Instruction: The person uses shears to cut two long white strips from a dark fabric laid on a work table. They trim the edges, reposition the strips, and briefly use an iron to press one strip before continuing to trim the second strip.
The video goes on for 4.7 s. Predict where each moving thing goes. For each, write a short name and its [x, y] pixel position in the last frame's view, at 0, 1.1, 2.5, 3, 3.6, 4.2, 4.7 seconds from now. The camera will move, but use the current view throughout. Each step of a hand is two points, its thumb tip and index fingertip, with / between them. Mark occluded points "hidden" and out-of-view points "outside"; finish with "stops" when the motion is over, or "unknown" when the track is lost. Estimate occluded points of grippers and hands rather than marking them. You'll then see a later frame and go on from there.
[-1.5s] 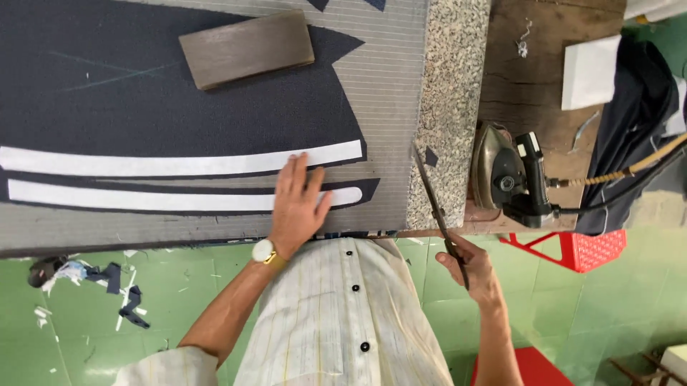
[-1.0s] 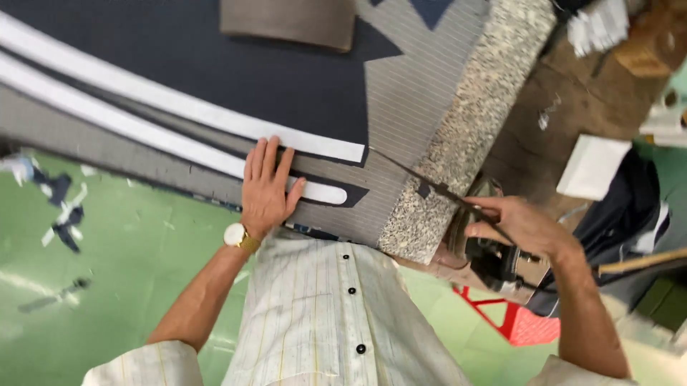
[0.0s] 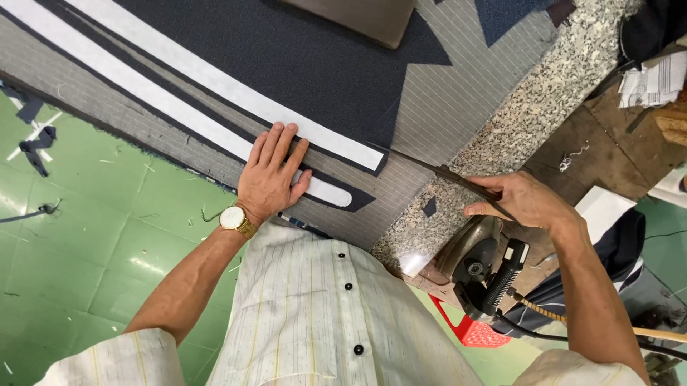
large metal tailor's shears: [445, 173] [444, 171] [424, 168] [406, 160] [384, 155] [360, 144] [342, 134]
right hand: [464, 212]/[458, 187] [464, 211]/[459, 182] [439, 207]/[443, 181] [428, 207]/[438, 181] [397, 202]/[411, 173] [372, 188]/[382, 164] [351, 178]/[362, 152]

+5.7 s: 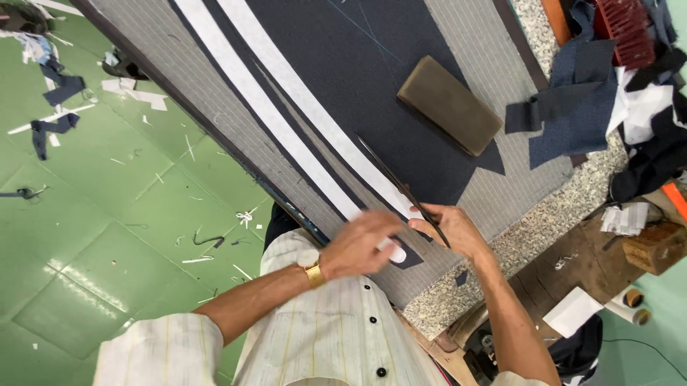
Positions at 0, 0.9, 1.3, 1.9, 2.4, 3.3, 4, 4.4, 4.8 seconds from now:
large metal tailor's shears: [406, 190] [393, 174] [390, 172] [380, 159] [367, 147] [351, 129] [335, 110] [324, 98] [318, 92]
right hand: [408, 223]/[412, 207] [395, 213]/[404, 194] [391, 209]/[399, 193] [383, 192]/[388, 179] [367, 180]/[378, 166] [350, 161]/[361, 154] [331, 142]/[344, 139] [324, 131]/[340, 129] [318, 122]/[332, 125]

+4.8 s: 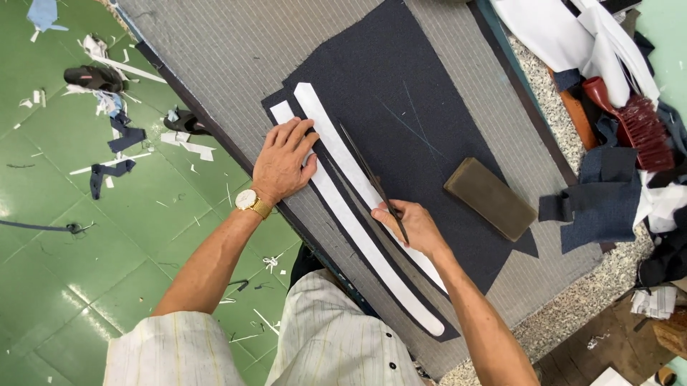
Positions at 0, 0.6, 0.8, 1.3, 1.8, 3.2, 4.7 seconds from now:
large metal tailor's shears: [376, 182] [363, 167] [360, 160] [352, 148] [345, 135] [369, 78] [495, 323]
left hand: [316, 154]/[317, 135] [316, 153]/[317, 135] [316, 154]/[317, 135] [315, 153]/[317, 134] [314, 153]/[316, 134] [315, 151]/[317, 133] [353, 290]/[349, 273]
right hand: [376, 209]/[384, 208] [363, 196]/[367, 200] [359, 188]/[365, 193] [350, 174]/[355, 183] [343, 158]/[348, 173] [384, 116]/[399, 83] [473, 347]/[476, 332]

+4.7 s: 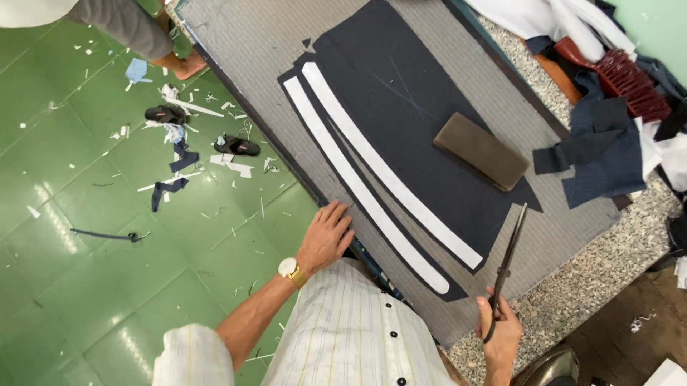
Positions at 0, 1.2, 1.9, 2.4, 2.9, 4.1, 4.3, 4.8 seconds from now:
large metal tailor's shears: [502, 273] [491, 278] [465, 258] [475, 235] [480, 245] [349, 174] [337, 163] [316, 128]
white-on-navy strip with rounded end: [355, 189] [355, 189] [353, 193] outside [240, 20] [279, 80] stops
left hand: [353, 231]/[350, 217] [328, 140]/[341, 126] [313, 156]/[307, 155] outside [255, 73]/[260, 78] [306, 146]/[306, 160] [302, 139]/[301, 151] [300, 135]/[300, 148]
right hand: [480, 298]/[486, 288] [464, 286]/[462, 283] [437, 267]/[438, 268] [451, 250]/[454, 249] [459, 261]/[459, 261] [355, 201]/[354, 202] [340, 184]/[343, 188] [315, 148]/[327, 154]

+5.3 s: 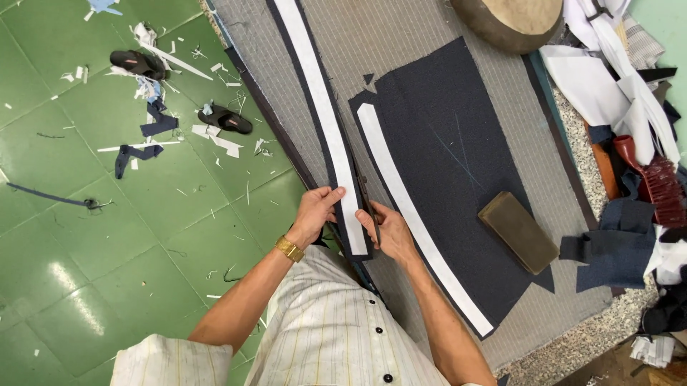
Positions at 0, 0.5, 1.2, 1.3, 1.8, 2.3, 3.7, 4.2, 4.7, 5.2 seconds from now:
large metal tailor's shears: [363, 184] [360, 180] [354, 161] [354, 159] [348, 148] [346, 137] [338, 112] [337, 99] [438, 204] [470, 286]
white-on-navy strip with rounded end: [323, 107] [324, 106] [321, 102] [321, 102] [320, 97] [321, 101] [321, 103] [319, 105] [325, 99] [334, 120]
left hand: [340, 190]/[339, 200] [341, 191]/[340, 200] [338, 194]/[339, 202] [338, 194]/[339, 202] [337, 179]/[339, 188] [335, 182]/[337, 191] [336, 183]/[338, 192] [335, 182]/[338, 191] [332, 113]/[325, 91] [341, 121]/[347, 114]
right hand: [355, 212]/[364, 207] [359, 208]/[365, 209] [349, 191]/[356, 193] [349, 190]/[355, 192] [349, 181]/[356, 187] [339, 164]/[347, 172] [331, 138]/[340, 151] [333, 131]/[335, 144] [425, 240]/[424, 226] [447, 309]/[442, 293]

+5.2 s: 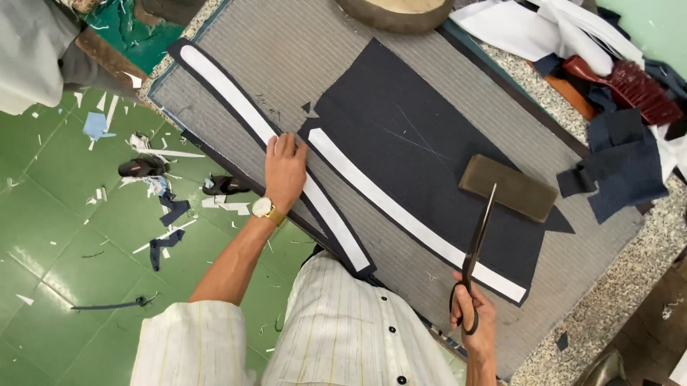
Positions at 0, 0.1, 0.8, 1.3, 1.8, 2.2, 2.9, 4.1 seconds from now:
large metal tailor's shears: [470, 257] [470, 259] [528, 292] [559, 340] [570, 302] [598, 269] stops
white-on-navy strip with pointed end: [409, 223] [409, 223] [402, 221] [378, 227] [383, 228] [385, 233] [392, 238] [392, 238]
rectangular brown weight block: [509, 188] [509, 188] [509, 188] [509, 188] [509, 188] [509, 188] [526, 157] [560, 158]
left hand: [300, 152]/[303, 144] [292, 149]/[302, 144] [417, 247]/[424, 216] [405, 265]/[417, 238] [459, 294]/[467, 272] [405, 270]/[406, 247] [355, 259]/[349, 238] [341, 131]/[336, 103]
right hand: [458, 287]/[452, 273] [458, 286]/[452, 272] [509, 314]/[502, 301] [529, 351]/[522, 340] [535, 305]/[541, 313] [563, 285]/[570, 289] [510, 175]/[543, 149] [489, 273]/[506, 264]

